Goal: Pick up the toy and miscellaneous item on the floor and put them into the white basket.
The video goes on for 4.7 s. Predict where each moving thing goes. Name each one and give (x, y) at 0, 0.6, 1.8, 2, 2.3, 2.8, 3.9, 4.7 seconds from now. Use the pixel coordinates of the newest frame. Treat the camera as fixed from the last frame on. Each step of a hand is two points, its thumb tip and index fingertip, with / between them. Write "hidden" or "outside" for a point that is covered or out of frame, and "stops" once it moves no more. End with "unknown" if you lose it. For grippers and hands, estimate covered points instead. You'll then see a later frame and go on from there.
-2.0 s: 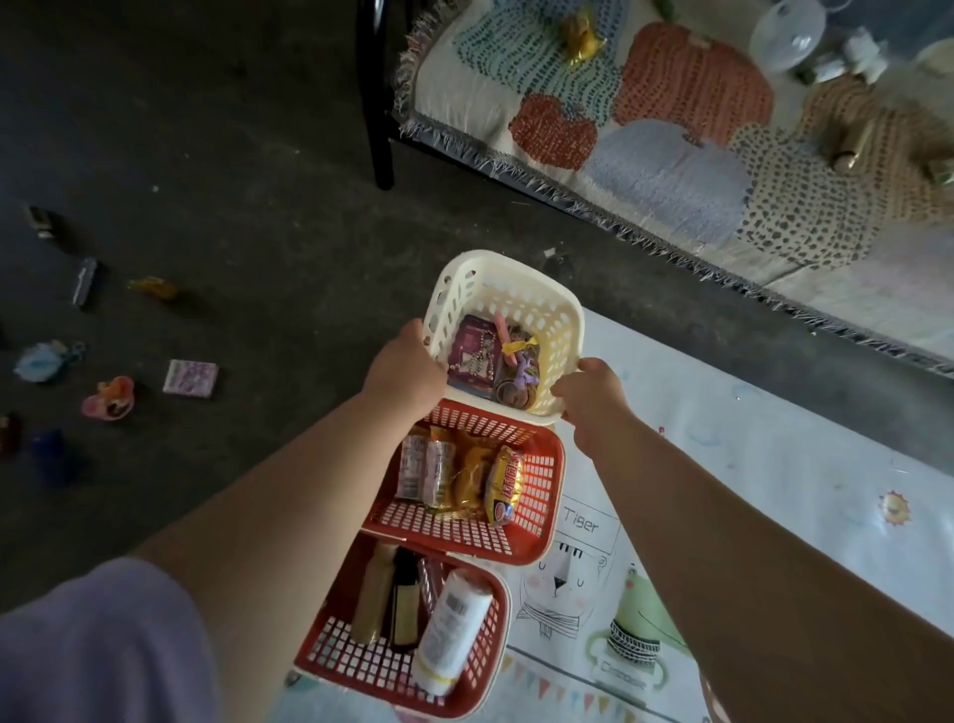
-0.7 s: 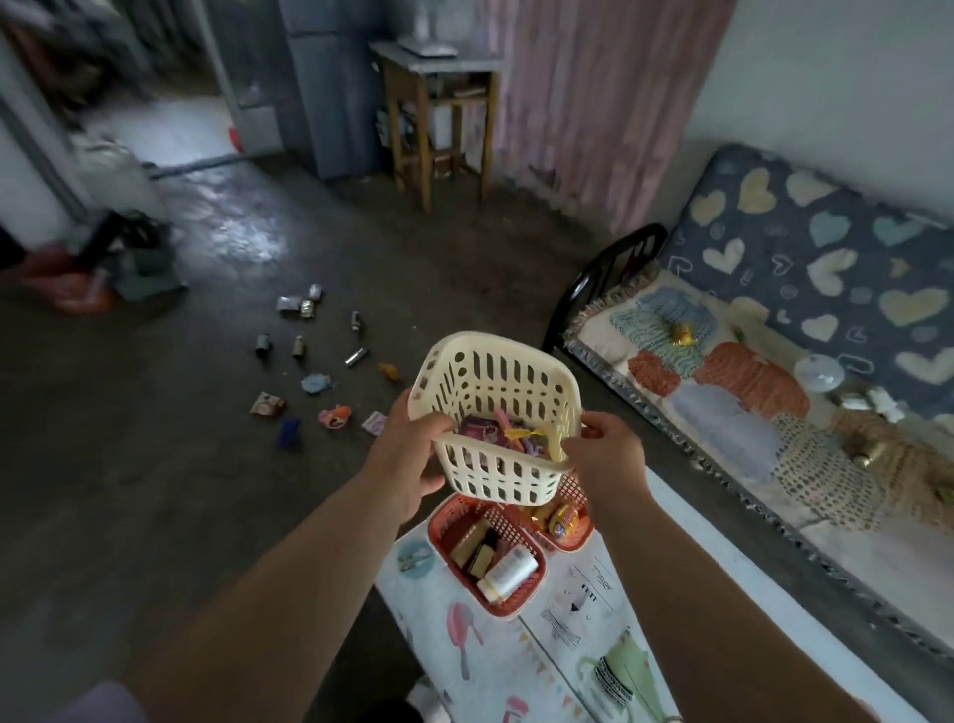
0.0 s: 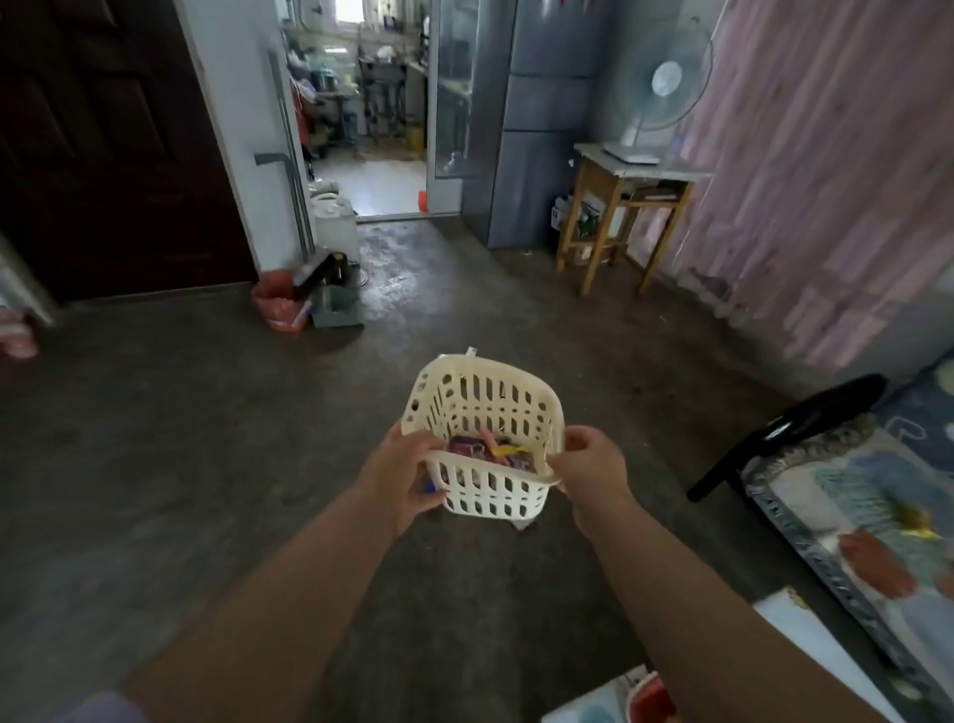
white plastic basket: (484, 437) (406, 302) (435, 322) (436, 357) (435, 394) (451, 404) stops
dark blue pouch with keychain: (429, 484) (429, 484) (429, 484) (429, 484) (429, 484) (429, 484) (489, 426) (442, 408)
left hand: (441, 453)/(438, 424) (377, 317)/(373, 297) (415, 333)/(416, 330) (417, 368)/(419, 364) (415, 402)/(417, 398) (433, 411)/(436, 405) (432, 404)/(437, 402) (433, 400)/(438, 392)
right hand: (553, 464)/(552, 440) (453, 323)/(460, 305) (453, 341)/(463, 330) (455, 374)/(464, 367) (454, 419)/(462, 415) (423, 480)/(446, 480) (482, 424)/(491, 427) (447, 402)/(454, 400)

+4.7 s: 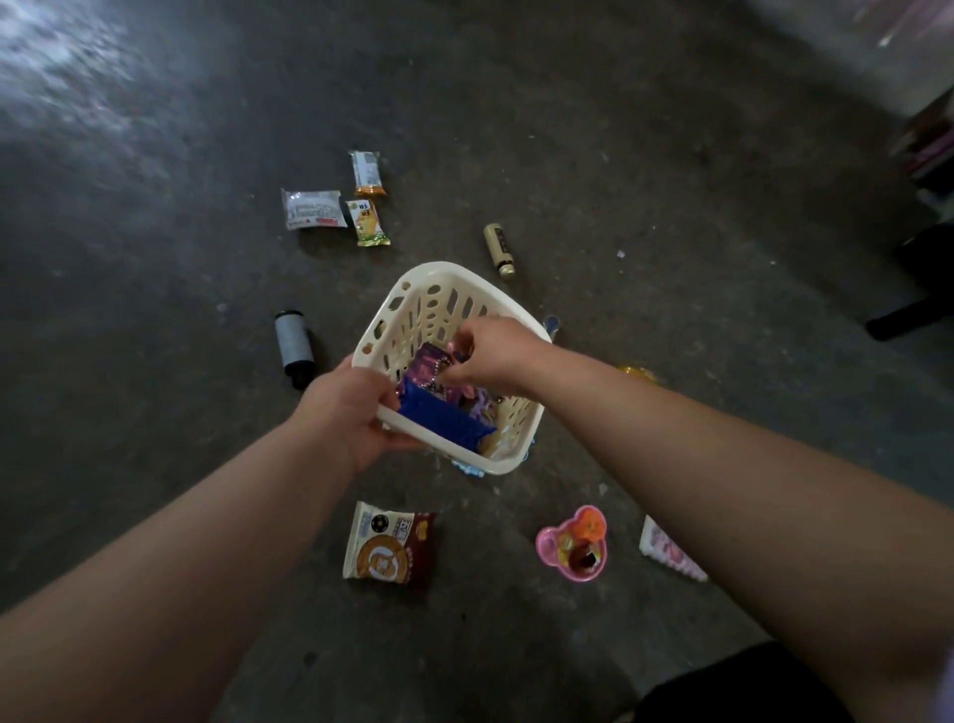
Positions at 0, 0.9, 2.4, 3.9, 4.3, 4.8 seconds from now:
white plastic basket: (447, 367) (479, 366) (555, 413) (400, 354) (408, 366) (395, 363)
dark blue pouch with keychain: (443, 416) (503, 422) (581, 457) (421, 409) (411, 420) (404, 416)
small pink cartoon notebook: (672, 549) (672, 549) (690, 377) (405, 368) (410, 378) (398, 375)
light blue round toy: (470, 468) (470, 468) (470, 468) (470, 468) (464, 481) (507, 265)
left hand: (398, 408)/(386, 351) (441, 405)/(418, 362) (511, 439)/(496, 383) (361, 393)/(355, 352) (357, 400)/(345, 348) (355, 398)/(337, 351)
right hand: (440, 378)/(453, 355) (637, 482)/(624, 448) (694, 358)/(705, 335) (490, 477)/(473, 415) (484, 488)/(481, 448) (507, 287)/(517, 285)

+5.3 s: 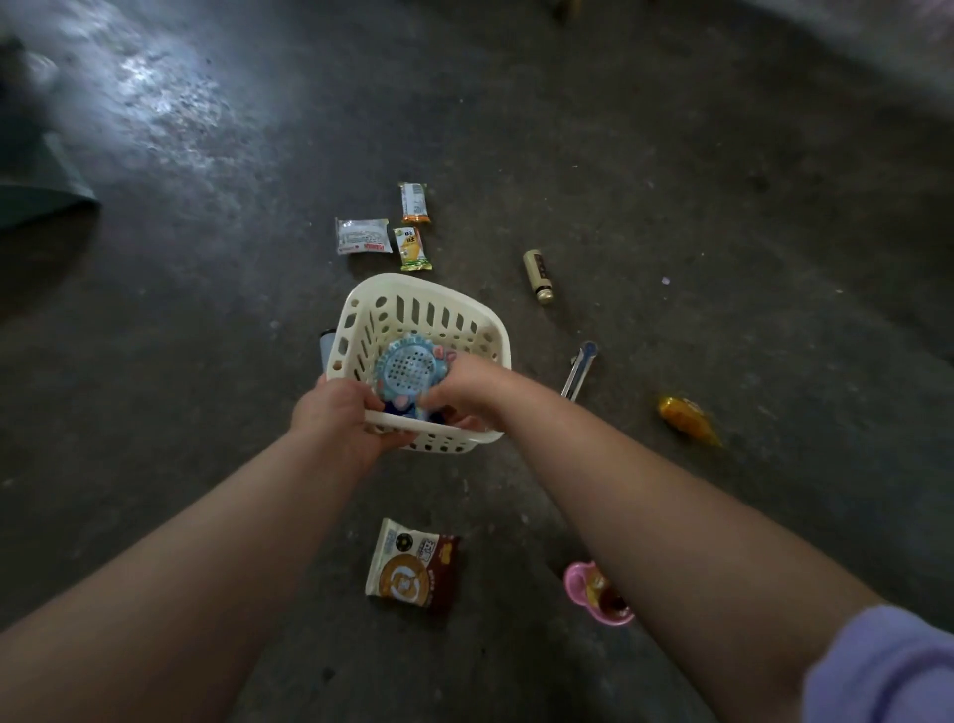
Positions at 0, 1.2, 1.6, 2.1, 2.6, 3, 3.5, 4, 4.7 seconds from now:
white plastic basket: (419, 362) (470, 386) (461, 386) (379, 356) (367, 362) (366, 365) (503, 410) (498, 417) (471, 390)
dark blue pouch with keychain: (410, 411) (477, 440) (472, 439) (420, 397) (421, 401) hidden hidden hidden (435, 427)
small pink cartoon notebook: hidden (489, 396) (479, 397) (403, 368) (396, 371) (390, 374) (521, 426) (515, 430) hidden
light blue round toy: (410, 370) (461, 393) (452, 395) (372, 366) (366, 373) (361, 376) (496, 420) (490, 424) (459, 393)
blue and silver utility knife: (578, 371) (578, 371) (564, 402) (490, 284) (447, 332) (410, 374) (538, 441) (532, 450) (534, 431)
pink and orange toy: (599, 592) (599, 592) (599, 592) (599, 592) (599, 592) (599, 592) (599, 592) (581, 534) (488, 436)
left hand: (380, 403)/(365, 373) (439, 427)/(408, 383) (429, 428)/(402, 384) (365, 396)/(335, 370) (343, 397)/(321, 375) (344, 394)/(327, 378) (466, 433)/(454, 397) (461, 438)/(447, 396) (429, 422)/(416, 373)
right hand: (415, 409)/(423, 384) (573, 401)/(577, 393) (545, 430)/(551, 422) (507, 312)/(507, 303) (414, 355)/(414, 357) (440, 362)/(420, 358) (599, 586)/(587, 531) (583, 521)/(595, 503) (481, 409)/(470, 404)

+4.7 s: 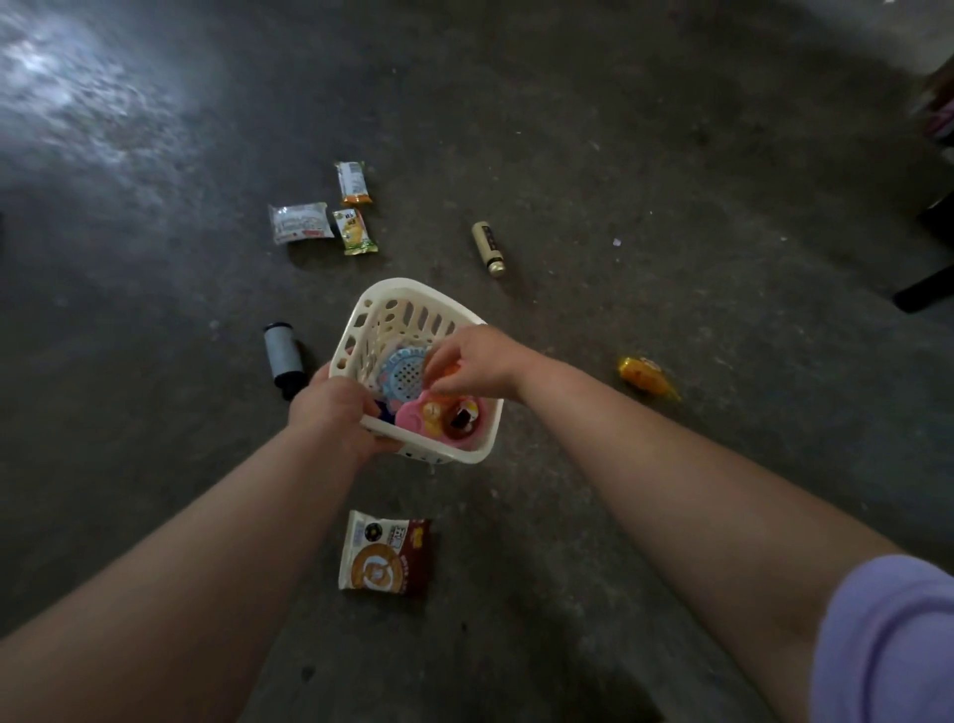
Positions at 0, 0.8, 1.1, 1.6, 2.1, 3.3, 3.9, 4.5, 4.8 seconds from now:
white plastic basket: (417, 370) (422, 376) (436, 411) hidden hidden hidden hidden hidden hidden
dark blue pouch with keychain: (383, 411) (388, 399) (387, 432) hidden hidden hidden hidden hidden hidden
light blue round toy: (405, 374) (429, 373) (449, 402) hidden hidden hidden hidden hidden hidden
blue and silver utility knife: (489, 405) (490, 384) (535, 432) hidden hidden hidden hidden hidden hidden
pink and orange toy: (441, 414) (442, 416) (456, 472) hidden hidden hidden hidden hidden hidden
left hand: (375, 407)/(359, 357) (377, 412)/(357, 394) (461, 489)/(411, 446) unknown
right hand: (432, 388)/(421, 384) (490, 358)/(481, 352) (531, 384)/(522, 380) unknown

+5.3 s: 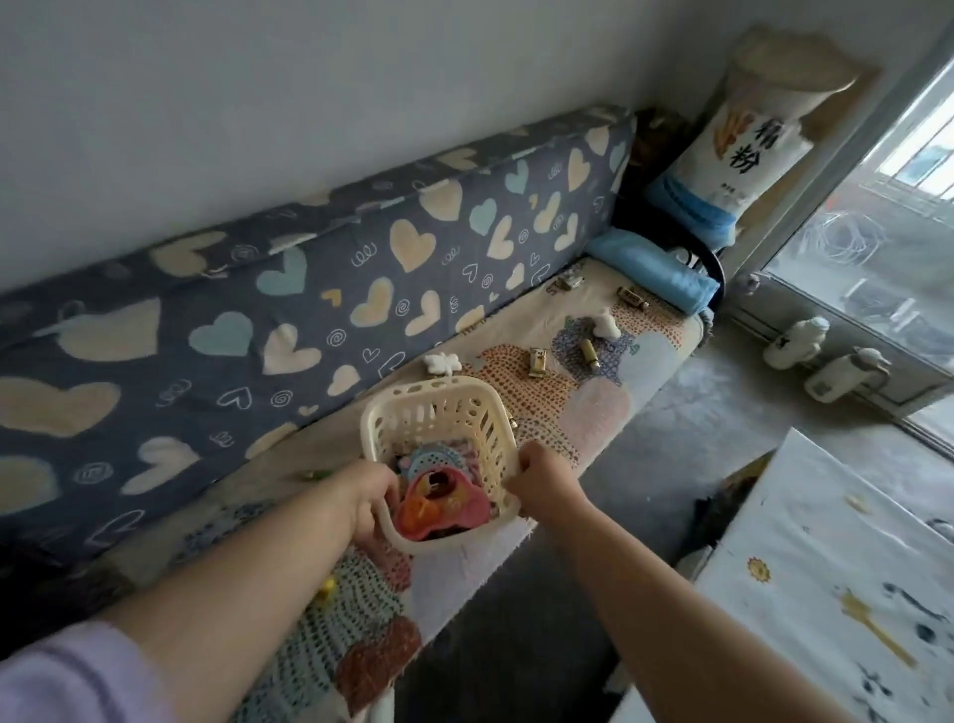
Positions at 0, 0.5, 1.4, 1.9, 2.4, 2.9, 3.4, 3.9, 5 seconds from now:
white plastic basket: (441, 464) (553, 371) (453, 330) (363, 430) (359, 459) (359, 451) (365, 465) (380, 423) (412, 383)
dark blue pouch with keychain: hidden hidden hidden hidden (348, 483) (347, 472) (353, 487) (376, 435) (407, 397)
small pink cartoon notebook: (459, 452) (567, 362) hidden hidden hidden (351, 439) (356, 455) hidden hidden
light blue round toy: (434, 461) (544, 365) (443, 325) (350, 425) (346, 464) (354, 451) (360, 466) hidden hidden
pink and orange toy: (441, 502) (551, 397) (461, 341) (376, 430) (371, 456) (382, 446) (388, 463) (409, 427) (436, 385)
translucent white ball: (410, 412) (410, 412) (410, 412) (410, 412) (410, 412) (410, 412) (401, 421) (372, 396) (401, 375)
left hand: (387, 510)/(402, 509) (511, 401)/(522, 393) (449, 369)/(440, 364) (394, 452)/(378, 456) (392, 472)/(367, 480) (392, 464)/(366, 473) (396, 479)/(366, 488) (413, 432)/(389, 435) (436, 399)/(418, 396)
right hand: (516, 481)/(508, 473) (610, 393)/(609, 386) (498, 317)/(494, 318) (434, 391)/(413, 382) (368, 444)/(344, 451) (392, 416)/(372, 420) (413, 432)/(379, 410) (386, 415)/(354, 384) (448, 347)/(445, 336)

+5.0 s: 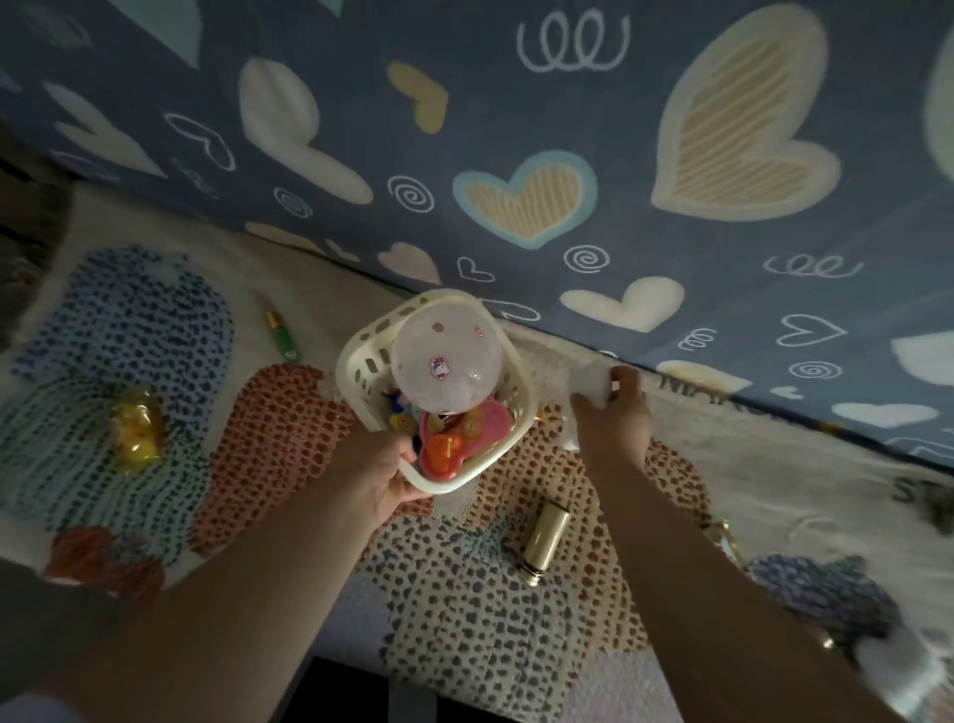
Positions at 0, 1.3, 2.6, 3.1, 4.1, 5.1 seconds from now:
white plastic basket: (435, 392) (828, 558) (910, 532) (924, 545) hidden hidden
pink and orange toy: (459, 438) (830, 618) (891, 596) (846, 627) hidden hidden
translucent white ball: (446, 358) (862, 531) (943, 492) outside hidden hidden
small white plush keychain: (590, 391) (781, 530) (847, 504) (802, 464) hidden hidden
white plush with brown spots: (899, 666) (952, 672) (871, 562) (831, 552) outside outside
left hand: (421, 464)/(419, 418) (813, 615)/(794, 557) (897, 596)/(875, 525) (831, 601)/(823, 505) unknown
right hand: (584, 395)/(607, 372) (953, 682)/(949, 644) outside outside unknown

